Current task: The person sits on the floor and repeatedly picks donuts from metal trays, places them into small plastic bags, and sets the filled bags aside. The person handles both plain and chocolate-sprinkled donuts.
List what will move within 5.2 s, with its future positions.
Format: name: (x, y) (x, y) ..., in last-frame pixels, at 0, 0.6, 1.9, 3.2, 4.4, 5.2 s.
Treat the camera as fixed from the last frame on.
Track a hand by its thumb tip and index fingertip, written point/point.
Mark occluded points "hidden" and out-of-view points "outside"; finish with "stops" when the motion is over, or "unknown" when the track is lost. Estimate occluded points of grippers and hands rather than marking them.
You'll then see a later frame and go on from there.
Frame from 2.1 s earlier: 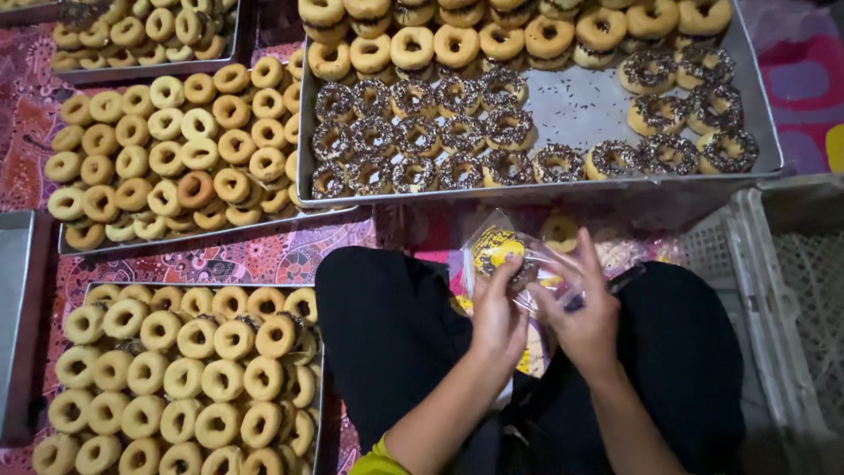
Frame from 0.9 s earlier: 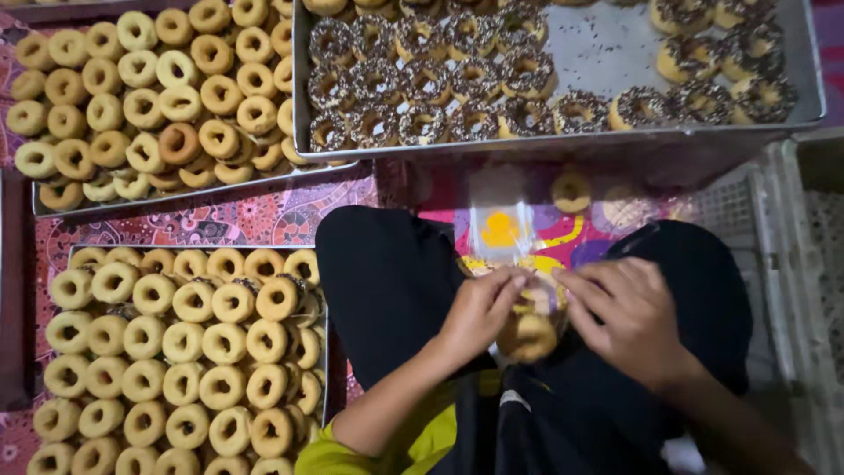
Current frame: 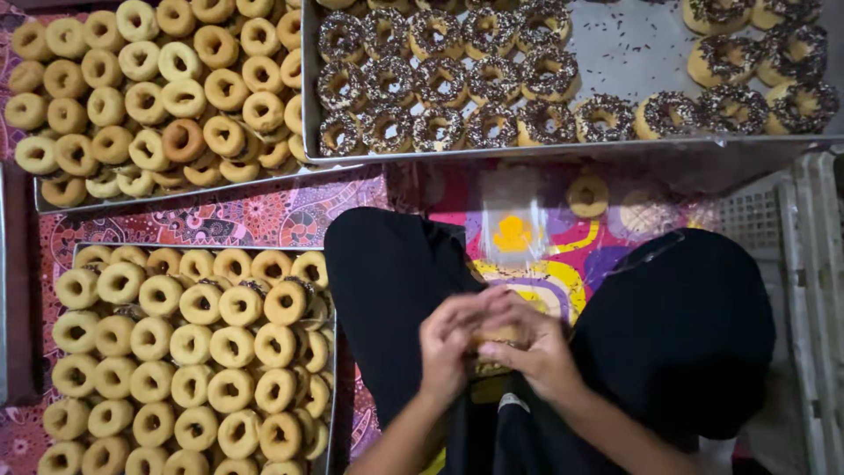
chocolate-sprinkled donut: (496, 347) (404, 280) (606, 187) stops
clear plastic bag with yellow logo: (496, 347) (404, 278) (606, 187) stops
chocolate-sprinkled donut: (549, 74) (549, 74) (549, 74) (567, 244) (573, 382) (451, 270)
clear plastic bag with yellow logo: hidden hidden (484, 217) (547, 218) (568, 381) (449, 269)
left hand: (466, 316)/(487, 299) (395, 312)/(387, 304) (466, 216)/(483, 216) (544, 222)/(547, 211) (578, 396)/(593, 389) (437, 294)/(432, 285)
right hand: (490, 346)/(490, 324) (434, 283)/(441, 283) (501, 282)/(490, 252) (583, 271)/(678, 222) (574, 391)/(552, 344) (475, 271)/(474, 262)

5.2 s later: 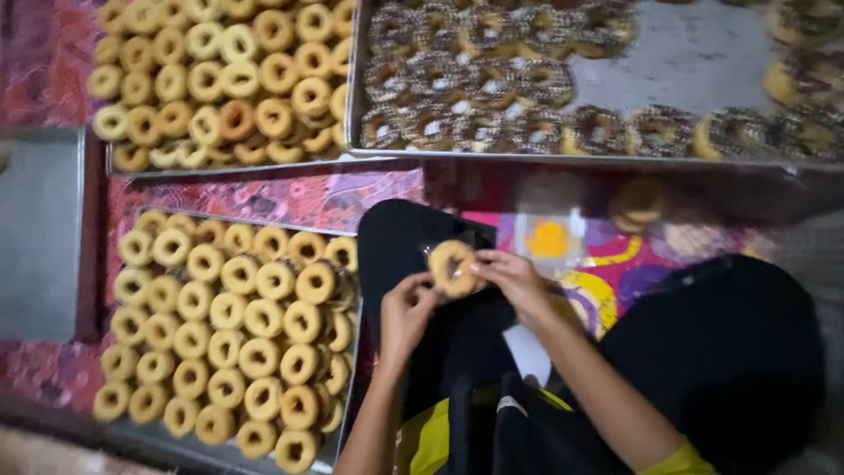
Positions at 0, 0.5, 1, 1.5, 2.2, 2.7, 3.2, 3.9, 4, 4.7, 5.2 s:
bagged donut: (636, 214) (602, 212) outside hidden hidden hidden hidden hidden hidden hidden hidden
chocolate-sprinkled donut: (640, 198) (606, 202) outside hidden hidden hidden hidden hidden hidden hidden hidden
clear plastic bag with yellow logo: (640, 198) (606, 202) outside hidden hidden hidden hidden hidden hidden hidden hidden
chocolate-sprinkled donut: (454, 268) (594, 196) outside hidden hidden hidden hidden hidden hidden hidden hidden
clear plastic bag with yellow logo: (454, 267) (601, 194) outside hidden hidden hidden hidden hidden hidden hidden hidden
chocolate-sprinkled donut: (603, 26) (603, 26) (603, 26) (603, 26) (603, 26) (603, 26) (603, 26) (603, 26) (603, 26) (559, 258) (533, 272)
clear plastic bag with yellow logo: hidden hidden hidden hidden hidden hidden (499, 269) (449, 225) (424, 216) (511, 243) (524, 282)
left hand: (438, 291)/(435, 281) (573, 209)/(564, 201) (548, 242)/(555, 254) (463, 227)/(477, 225) (475, 223)/(482, 219) (496, 225)/(490, 217) (512, 264)/(507, 219) (442, 212)/(463, 209) (418, 214)/(434, 211) (473, 224)/(521, 211) (530, 267)/(529, 253)
right hand: (480, 270)/(481, 262) (606, 208)/(606, 209) outside (657, 215)/(645, 222) (662, 209)/(675, 210) (607, 226)/(612, 224) (524, 237)/(531, 237) (488, 255)/(477, 239) (540, 111)/(562, 72) (550, 297)/(622, 241) (573, 331)/(594, 302)

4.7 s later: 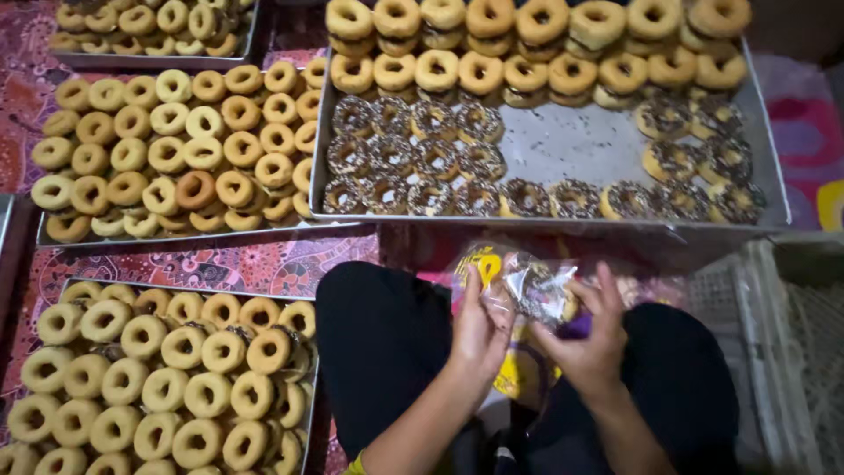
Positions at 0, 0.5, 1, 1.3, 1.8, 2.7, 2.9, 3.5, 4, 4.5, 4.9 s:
chocolate-sprinkled donut: (549, 297) (523, 310) (554, 412) (498, 368) (418, 305) (582, 278) stops
clear plastic bag with yellow logo: (508, 281) (520, 314) (551, 413) (496, 369) (418, 305) (582, 278) stops
chocolate-sprinkled donut: (481, 162) (481, 162) (481, 162) (481, 162) (481, 162) (481, 162) (481, 162) (481, 162) (505, 171) (533, 278) (529, 325)
clear plastic bag with yellow logo: hidden hidden hidden hidden hidden (481, 319) (482, 318) (423, 295) (416, 279) (452, 261) (523, 310)
left hand: (474, 264)/(517, 252) (523, 305)/(520, 295) (549, 386)/(555, 382) (538, 449)/(550, 447) (395, 331)/(398, 329) (488, 299)/(482, 272) (491, 309)/(482, 281) (395, 286)/(421, 274) (387, 264)/(416, 251) (415, 243)/(447, 230) (530, 303)/(508, 272)
right hand: (542, 333)/(603, 278) (569, 358)/(587, 327) (577, 391)/(575, 371) (570, 413)/(559, 351) (457, 306)/(450, 300) (524, 271)/(528, 260) (483, 281)/(486, 279) (525, 177)/(525, 177) (514, 148)/(518, 157) (563, 263)/(553, 247) (565, 338)/(552, 303)

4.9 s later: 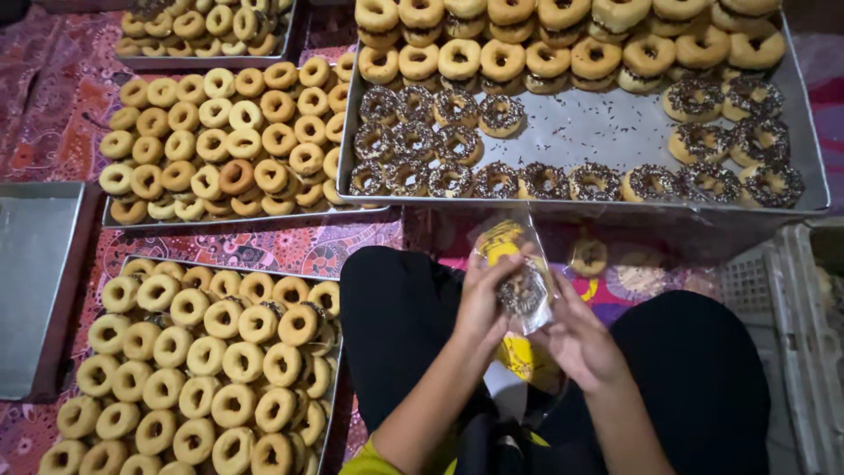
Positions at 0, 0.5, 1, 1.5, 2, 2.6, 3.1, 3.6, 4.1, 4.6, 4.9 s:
chocolate-sprinkled donut: (522, 288) (550, 330) (535, 388) (468, 366) (419, 331) (575, 241) stops
clear plastic bag with yellow logo: (514, 270) (550, 327) (534, 382) (463, 364) (419, 327) (575, 241) stops
chocolate-sprinkled donut: (500, 115) (500, 115) (500, 115) (500, 115) (500, 115) (500, 115) (500, 115) (501, 124) (519, 269) (527, 325) (521, 388)
clear plastic bag with yellow logo: hidden hidden hidden hidden hidden (485, 302) (476, 270) (423, 235) (495, 255) (526, 311) (522, 382)
left hand: (520, 263)/(502, 238) (524, 283)/(520, 265) (535, 373)/(550, 366) (448, 311)/(462, 313) (407, 364)/(405, 351) (500, 299)/(490, 250) (454, 263)/(455, 256) (394, 231)/(425, 216) (492, 256)/(503, 247) (502, 278)/(510, 267) (519, 347)/(529, 342)
right hand: (557, 300)/(546, 269) (575, 294)/(569, 283) (650, 298)/(646, 265) (503, 317)/(490, 317) (449, 343)/(453, 332) (507, 272)/(512, 271) (473, 312)/(468, 270) (486, 159)/(529, 78) (508, 290)/(564, 209) (551, 283)/(544, 267) (565, 327)/(563, 307)

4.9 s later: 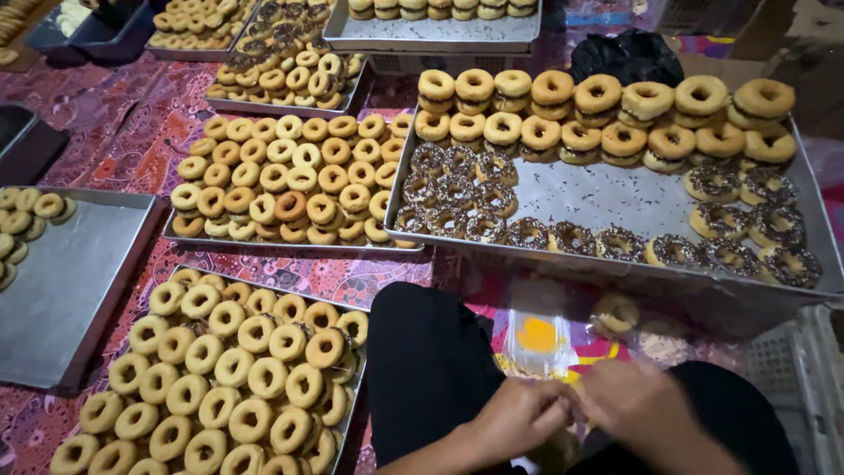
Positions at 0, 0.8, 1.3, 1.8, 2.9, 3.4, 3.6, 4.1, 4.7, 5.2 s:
chocolate-sprinkled donut: (612, 323) (612, 323) (612, 323) (658, 365) hidden hidden hidden hidden hidden hidden
clear plastic bag with yellow logo: (612, 323) (612, 323) (612, 323) (658, 365) hidden hidden hidden hidden hidden hidden
chocolate-sprinkled donut: (616, 311) (616, 311) (616, 311) (666, 365) hidden hidden hidden hidden hidden hidden
clear plastic bag with yellow logo: (616, 311) (616, 311) (616, 311) (666, 365) hidden hidden hidden hidden hidden hidden
chocolate-sprinkled donut: (557, 446) (480, 331) (543, 348) (647, 388) hidden hidden hidden hidden hidden hidden
clear plastic bag with yellow logo: (559, 438) (480, 331) (543, 348) (647, 388) hidden hidden hidden hidden hidden hidden
chocolate-sprinkled donut: (494, 199) (494, 199) (494, 199) (494, 199) (494, 199) (494, 199) (494, 199) (507, 268) (590, 333) (535, 328)
clear plastic bag with yellow logo: hidden hidden hidden hidden (505, 375) (481, 308) (419, 298) (452, 274) (541, 309) (540, 324)
left hand: (561, 396)/(570, 394) (455, 355)/(452, 356) (521, 361)/(515, 348) (585, 381)/(593, 366) (513, 373)/(505, 341) (463, 305)/(487, 308) (404, 287)/(423, 280) (437, 265)/(461, 250) (539, 315)/(539, 292) (555, 326)/(565, 319)
right hand: (603, 392)/(602, 370) (504, 354)/(500, 351) (554, 359)/(555, 356) (658, 399)/(676, 361) (525, 351)/(530, 347) (486, 372)/(479, 329) (502, 238)/(501, 218) (523, 289)/(554, 224) (595, 366)/(675, 321) (582, 354)/(626, 312)

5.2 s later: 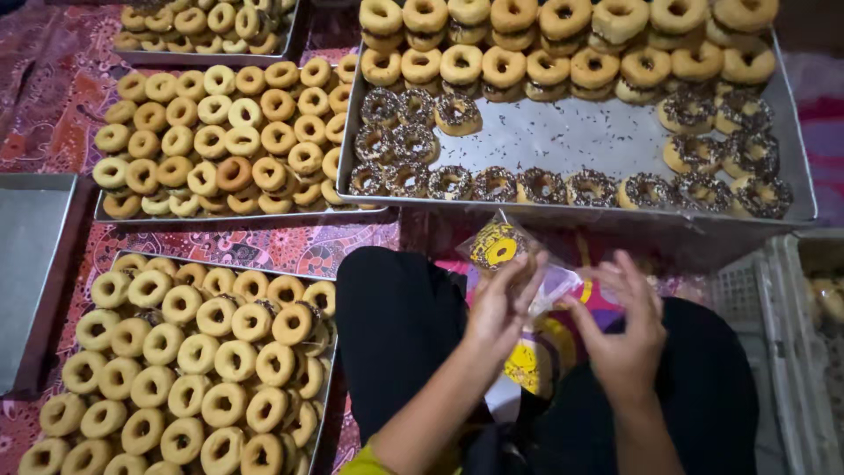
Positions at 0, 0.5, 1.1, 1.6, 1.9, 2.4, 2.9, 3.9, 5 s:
chocolate-sprinkled donut: (508, 264) (542, 334) (491, 372) (405, 322) (560, 259) (583, 252) stops
clear plastic bag with yellow logo: (512, 261) (541, 333) (488, 367) (403, 317) (560, 258) (583, 252) stops
chocolate-sprinkled donut: (456, 113) (456, 113) (456, 113) (456, 113) (456, 113) (456, 113) (456, 113) (503, 257) (513, 391)
clear plastic bag with yellow logo: hidden hidden hidden hidden hidden (489, 306) (387, 271) (498, 254) (514, 389)
left hand: (528, 259)/(538, 249) (532, 311)/(543, 311) (468, 310)/(494, 303) (400, 341)/(395, 337) (482, 297)/(474, 271) (498, 293)/(488, 264) (374, 253)/(395, 244) (502, 254)/(503, 246) (500, 332)/(514, 325)
right hand: (556, 287)/(601, 240) (572, 317)/(567, 297) (499, 340)/(495, 331) (437, 324)/(438, 322) (572, 271)/(577, 270) (492, 269)/(503, 270) (464, 178)/(480, 159) (552, 288)/(597, 235) (522, 349)/(510, 342)

